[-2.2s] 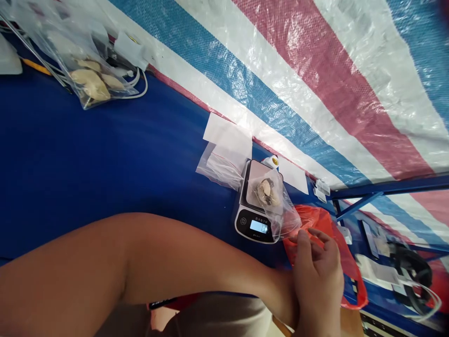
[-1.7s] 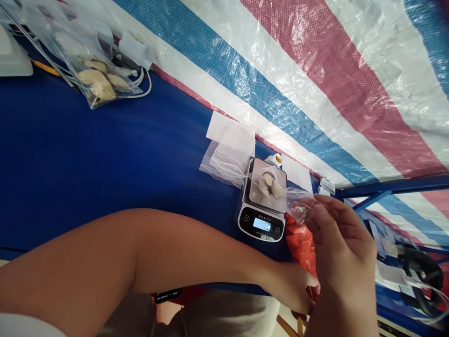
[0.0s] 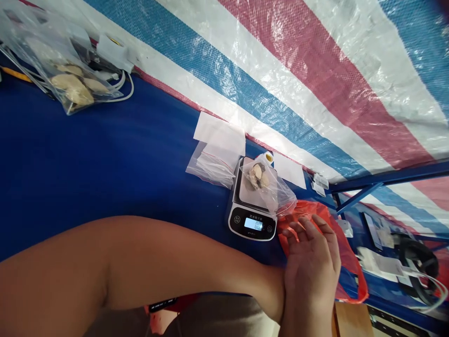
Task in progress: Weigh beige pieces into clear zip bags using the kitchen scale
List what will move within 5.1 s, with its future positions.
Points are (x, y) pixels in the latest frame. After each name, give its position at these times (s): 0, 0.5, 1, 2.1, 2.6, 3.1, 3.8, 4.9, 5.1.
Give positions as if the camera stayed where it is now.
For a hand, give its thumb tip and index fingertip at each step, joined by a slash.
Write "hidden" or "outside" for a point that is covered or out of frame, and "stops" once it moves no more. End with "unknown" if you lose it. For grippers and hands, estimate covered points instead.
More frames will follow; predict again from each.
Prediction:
red plastic bag: (330, 239) (311, 241) (314, 242) (314, 240) (314, 240) (316, 236) (317, 248) (341, 265) (340, 265)
right hand: (306, 222)/(314, 218) (336, 261)/(332, 251) (339, 247)/(338, 231) (306, 248)/(302, 240) (320, 248)/(311, 238) (314, 249)/(310, 235) (332, 255)/(329, 248) (292, 210)/(291, 208) (299, 216)/(297, 218)

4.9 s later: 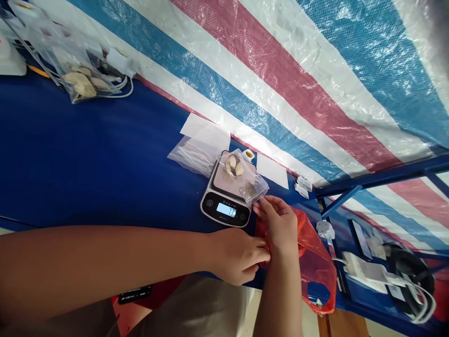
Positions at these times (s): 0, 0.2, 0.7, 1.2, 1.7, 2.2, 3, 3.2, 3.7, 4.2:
red plastic bag: (307, 253) (306, 252) (307, 257) (308, 255) (308, 254) (291, 244) (290, 236) (275, 237) (306, 253) (309, 255)
dark-skinned slice: (249, 190) (249, 189) (249, 189) (249, 189) (249, 189) (320, 264) hidden hidden hidden hidden
narrow beige slice: hidden hidden hidden hidden hidden hidden (292, 243) (273, 214) (255, 184) (254, 184)
left hand: (256, 268)/(262, 266) (254, 268)/(255, 272) (254, 267)/(254, 272) (254, 267)/(256, 271) (255, 266)/(257, 269) (261, 252)/(274, 248) (262, 255)/(277, 250) (260, 265)/(266, 267) stops
right hand: (260, 196)/(264, 198) (268, 203)/(269, 208) (266, 201)/(266, 207) (261, 200)/(261, 202) (254, 193)/(255, 198) (321, 260)/(319, 269) (295, 252)/(295, 245) (278, 222)/(282, 223) (258, 190)/(261, 191) (258, 189)/(261, 190)

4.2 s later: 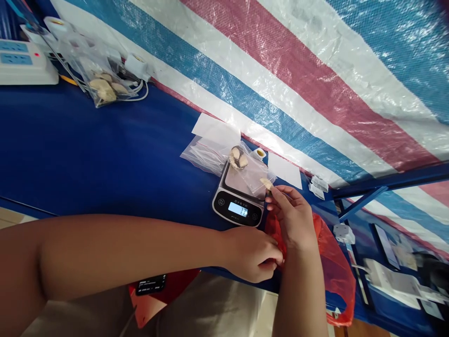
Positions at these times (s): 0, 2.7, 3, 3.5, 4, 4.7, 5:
red plastic bag: (327, 260) (324, 263) (273, 223) stops
narrow beige slice: (266, 183) (244, 173) (244, 173) (244, 173) (244, 173) (244, 174) (239, 170)
left hand: (271, 266)/(276, 272) (271, 272)/(274, 271) (279, 294)/(261, 268) (265, 289)/(255, 283) (262, 291)/(255, 282) stops
right hand: (271, 188)/(274, 190) (283, 195)/(298, 223) (296, 202)/(319, 237) (279, 197)/(278, 206) (273, 182)/(280, 186) (265, 173)/(269, 170) (262, 175)/(261, 168)

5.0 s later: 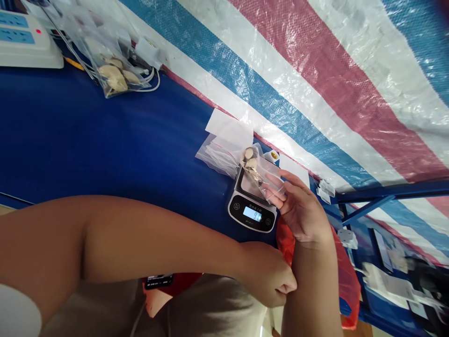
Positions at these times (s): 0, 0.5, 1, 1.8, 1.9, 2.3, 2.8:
clear zip bag with beige pieces: (261, 172) (292, 176) (295, 178) (273, 187) stops
narrow beige slice: (255, 174) (281, 180) (284, 182) (269, 192) stops
left hand: (279, 298)/(272, 287) (279, 296)/(271, 287) (277, 295)/(271, 288) (278, 298)/(272, 291) (278, 296)/(273, 290) (279, 294)/(282, 297) (279, 297)/(275, 302)
right hand: (283, 182)/(280, 174) (340, 185)/(332, 172) (357, 179)/(344, 167) (310, 240)/(325, 288) (311, 242)/(324, 289) (316, 244)/(313, 250) (303, 231)/(304, 224)

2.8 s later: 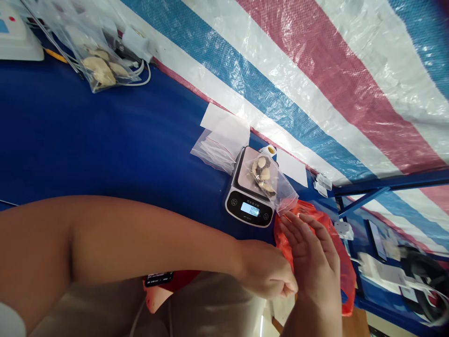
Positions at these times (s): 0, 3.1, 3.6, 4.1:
second clear zip bag: hidden (249, 137) outside (276, 323)
left hand: (278, 289)/(274, 295) (301, 297)/(287, 287) outside outside
right hand: (301, 224)/(302, 218) (251, 135)/(248, 143) unknown

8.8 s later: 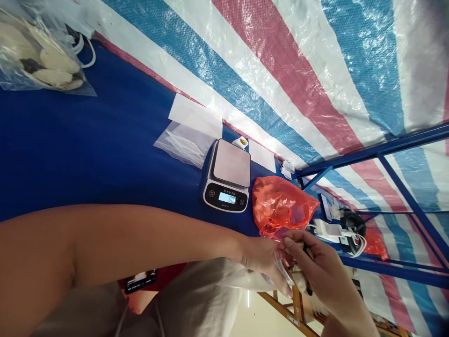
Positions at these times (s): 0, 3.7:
handful of beige pieces: (302, 271) (307, 244)
right hand: (283, 238)/(280, 241) (291, 231)/(291, 225)

